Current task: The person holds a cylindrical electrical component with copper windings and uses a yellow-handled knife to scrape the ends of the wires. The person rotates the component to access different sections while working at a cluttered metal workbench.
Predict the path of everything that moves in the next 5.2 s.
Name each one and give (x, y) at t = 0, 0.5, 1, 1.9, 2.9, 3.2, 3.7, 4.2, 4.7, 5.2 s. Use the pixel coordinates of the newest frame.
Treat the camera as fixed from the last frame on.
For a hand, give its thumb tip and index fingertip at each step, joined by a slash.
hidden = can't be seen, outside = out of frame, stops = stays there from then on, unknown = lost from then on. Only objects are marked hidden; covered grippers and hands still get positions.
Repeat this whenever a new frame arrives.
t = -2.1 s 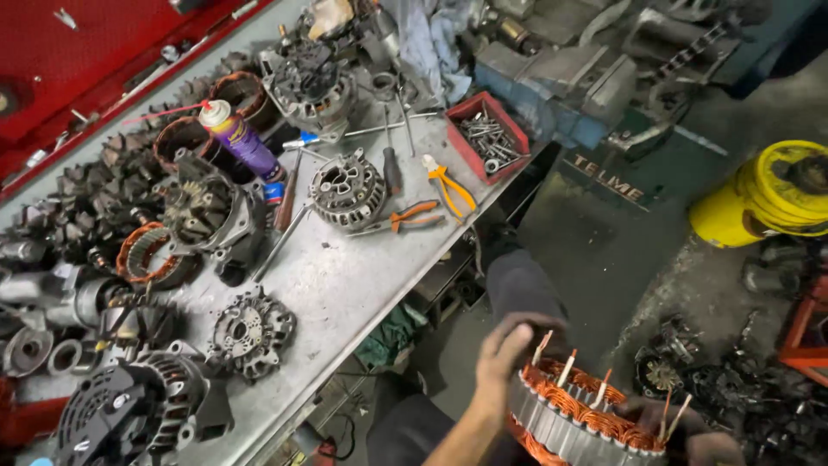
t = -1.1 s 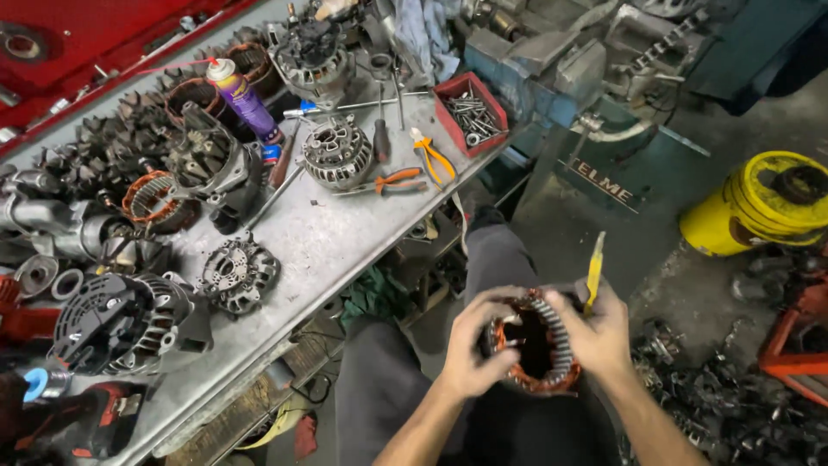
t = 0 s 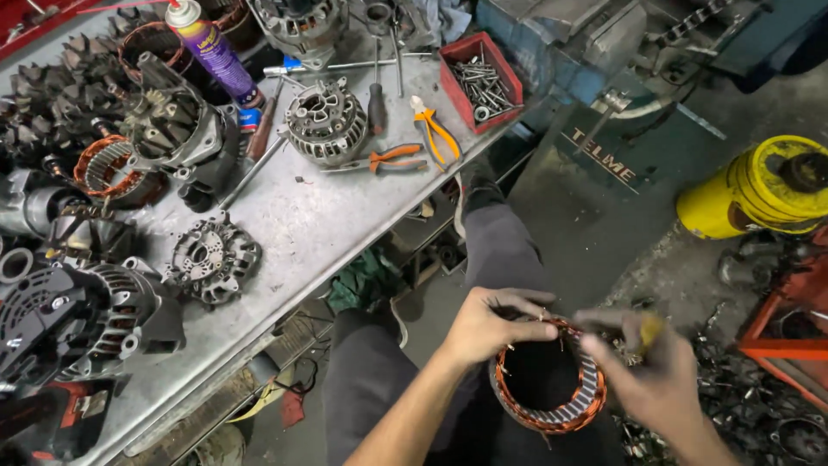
copper-wound stator: (547, 373) (555, 375) (562, 377) (563, 375) (521, 287) (493, 298) (482, 283) (494, 280) stops
yellow-handled knife: (648, 334) (591, 261) (611, 330) (625, 312) (584, 275) (554, 322) (550, 283) (597, 278) (577, 267) (589, 262)
left hand: (551, 333)/(549, 317) (557, 329)/(552, 320) (568, 327)/(564, 318) (566, 328)/(558, 321) (531, 246)/(534, 223) (526, 270)/(531, 255) (526, 276)/(516, 252) (543, 261)/(532, 251) (544, 256)/(540, 248) (533, 255)/(530, 246)
right hand: (590, 342)/(614, 342) (582, 300)/(587, 298) (606, 331)/(613, 308) (617, 321)/(644, 315) (582, 286)/(589, 280) (552, 337)/(575, 322) (524, 306)/(548, 283) (579, 292)/(577, 284) (569, 270)/(591, 281) (582, 265)/(598, 258)

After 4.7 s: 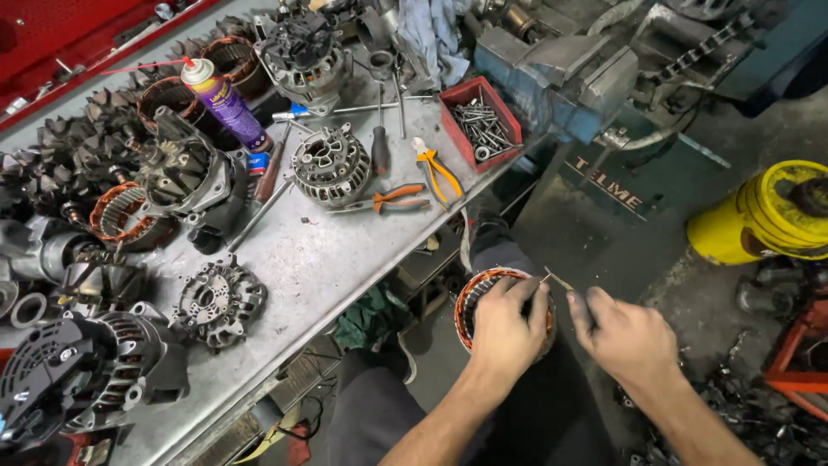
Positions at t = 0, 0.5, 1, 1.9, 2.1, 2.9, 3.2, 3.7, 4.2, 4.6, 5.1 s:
copper-wound stator: (503, 313) (499, 309) (515, 295) (520, 308) (517, 308) (509, 301) (507, 295) (511, 301) (513, 300) (512, 298) (510, 294)
yellow-handled knife: (578, 299) (590, 292) (584, 270) (580, 283) (577, 284) (569, 290) (609, 245) (578, 290) (596, 267) (597, 263) (599, 278)
left hand: (544, 290)/(540, 281) (533, 288)/(530, 279) (548, 264)/(541, 264) (550, 269)/(542, 265) (548, 270)/(541, 267) (539, 267)/(533, 263) (537, 267)/(534, 263) (547, 269)/(542, 267) (550, 269)/(544, 264) (547, 269)/(543, 264) (554, 276)/(547, 267)
right hand: (571, 302)/(594, 312) (584, 296)/(600, 288) (588, 283)/(590, 270) (580, 274)/(604, 286) (577, 270)/(605, 282) (569, 268)/(602, 280) (586, 265)/(621, 278) (582, 268)/(618, 282) (579, 279)/(613, 287) (580, 271)/(616, 285) (587, 273)/(622, 284)

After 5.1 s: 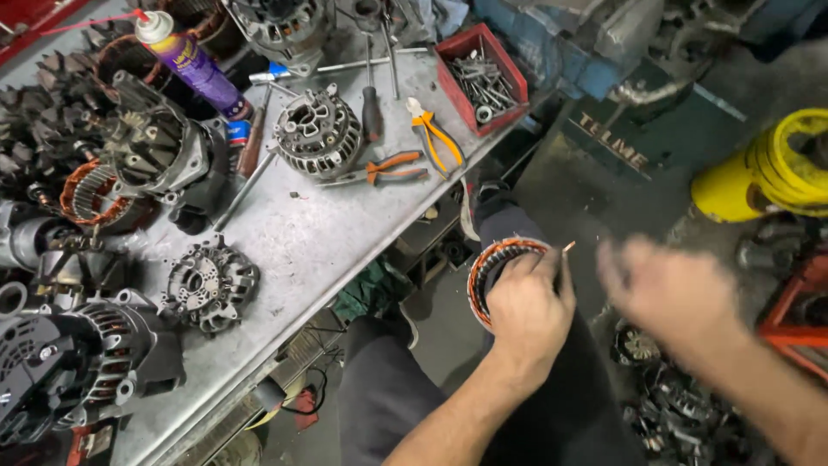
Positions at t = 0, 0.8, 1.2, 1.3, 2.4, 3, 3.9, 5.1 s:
copper-wound stator: (517, 285) (517, 280) (517, 286) (519, 288) (508, 288) (486, 290) (494, 289) (508, 290)
yellow-handled knife: (616, 263) (634, 240) (616, 240) (600, 281) (591, 260) (547, 259) (567, 259) (585, 258)
left hand: (568, 266)/(560, 255) (567, 259)/(559, 251) (568, 258)/(560, 262) (567, 260)/(560, 262) (548, 259)/(542, 253) (511, 256)/(507, 248) (521, 258)/(516, 250) (539, 256)/(532, 251)
right hand: (603, 258)/(640, 269) (603, 253)/(634, 266) (604, 257)/(641, 275) (602, 256)/(640, 272) (592, 246)/(622, 257) (540, 230)/(569, 237) (560, 240)/(593, 243) (577, 242)/(610, 248)

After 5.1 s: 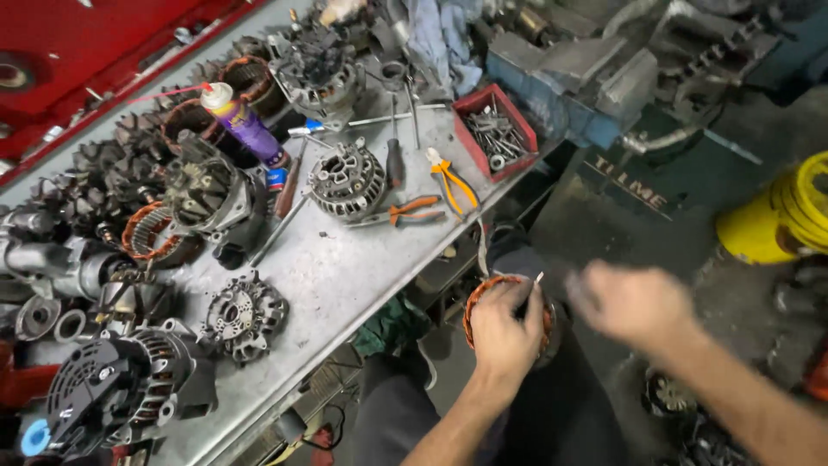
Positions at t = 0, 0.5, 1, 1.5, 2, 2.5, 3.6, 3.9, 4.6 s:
copper-wound stator: (510, 320) (523, 321) (521, 320) (502, 321) (530, 354) (549, 360) (560, 362) (552, 357) (537, 353)
yellow-handled knife: (585, 291) (576, 299) (593, 275) (623, 289) (595, 387) (616, 310) (709, 362) (758, 319) (664, 302)
left hand: (538, 288)/(532, 283) (544, 286)/(538, 281) (547, 288)/(540, 281) (527, 324)/(499, 282) (561, 339)/(551, 316) (571, 354)/(567, 335) (630, 376)/(617, 370) (620, 357)/(600, 356) (539, 312)/(530, 301)
right hand: (576, 276)/(608, 282) (579, 279)/(609, 284) (583, 269)/(614, 276) (606, 312)/(630, 285) (577, 387)/(582, 332) (583, 326)/(586, 300) (695, 380)/(727, 368) (730, 326)/(771, 331) (576, 395)/(599, 334)

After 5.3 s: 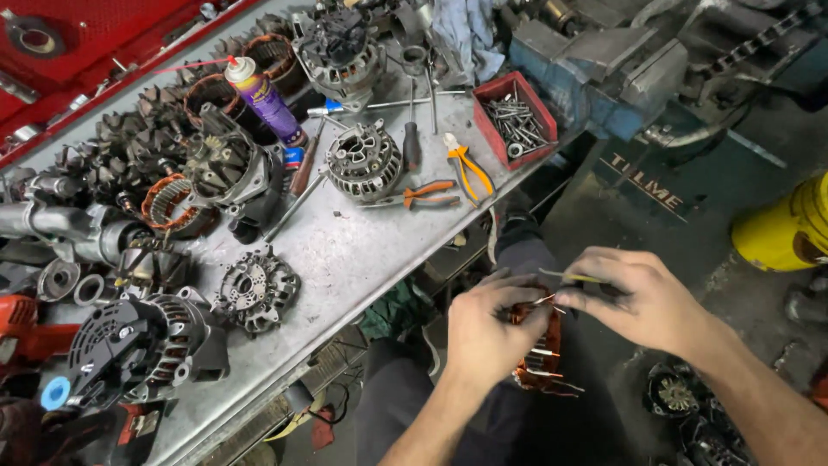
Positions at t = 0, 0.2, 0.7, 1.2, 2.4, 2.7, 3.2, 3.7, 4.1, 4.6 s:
copper-wound stator: (530, 346) (528, 345) (537, 337) (538, 335) (540, 343) (543, 342) (542, 348) (545, 346) (546, 346) (549, 338)
yellow-handled knife: (582, 280) (574, 271) (597, 275) (613, 277) (622, 274) (618, 283) (620, 303) (623, 274) (624, 289) (630, 284)
left hand: (545, 306)/(540, 291) (545, 308)/(539, 290) (542, 294)/(541, 275) (543, 288)/(540, 269) (554, 286)/(554, 276) (554, 287)/(555, 273) (566, 299)/(560, 289) (571, 302)/(564, 290) (569, 305)/(563, 293) (579, 310)/(568, 293)
right hand: (565, 303)/(572, 281) (553, 297)/(565, 279) (582, 289)/(615, 296) (591, 276)/(633, 289) (602, 282)/(640, 289) (602, 279)/(637, 284) (607, 294)/(639, 296) (612, 295)/(653, 302) (613, 292)/(652, 298) (615, 308)/(652, 309)

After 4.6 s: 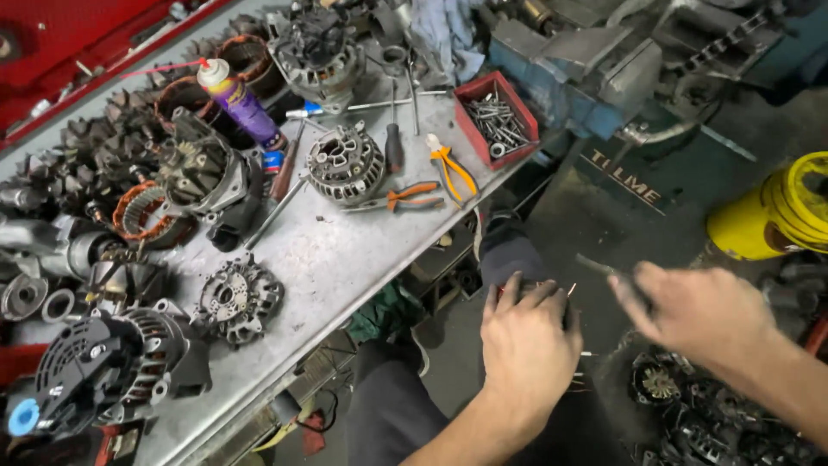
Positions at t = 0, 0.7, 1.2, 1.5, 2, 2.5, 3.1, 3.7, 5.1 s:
copper-wound stator: (543, 339) (544, 331) (541, 352) (524, 340) (575, 352) (558, 365) (556, 369) (565, 372) (563, 371)
yellow-handled knife: (621, 280) (624, 293) (605, 302) (629, 262) (639, 344) (635, 368) (607, 301) (627, 303) (616, 316)
left hand: (572, 310)/(561, 292) (574, 305)/(563, 290) (559, 299)/(551, 290) (527, 319)/(532, 287) (563, 306)/(572, 289) (532, 309)/(548, 303) (555, 324)/(559, 311) (571, 318)/(563, 309) (569, 317)/(557, 308)
right hand: (607, 305)/(644, 305) (604, 296)/(644, 300) (593, 284)/(635, 295) (616, 278)/(626, 272) (618, 352)/(620, 357) (609, 373)/(644, 356) (582, 332)/(605, 304) (615, 313)/(656, 316) (611, 318)/(641, 313)

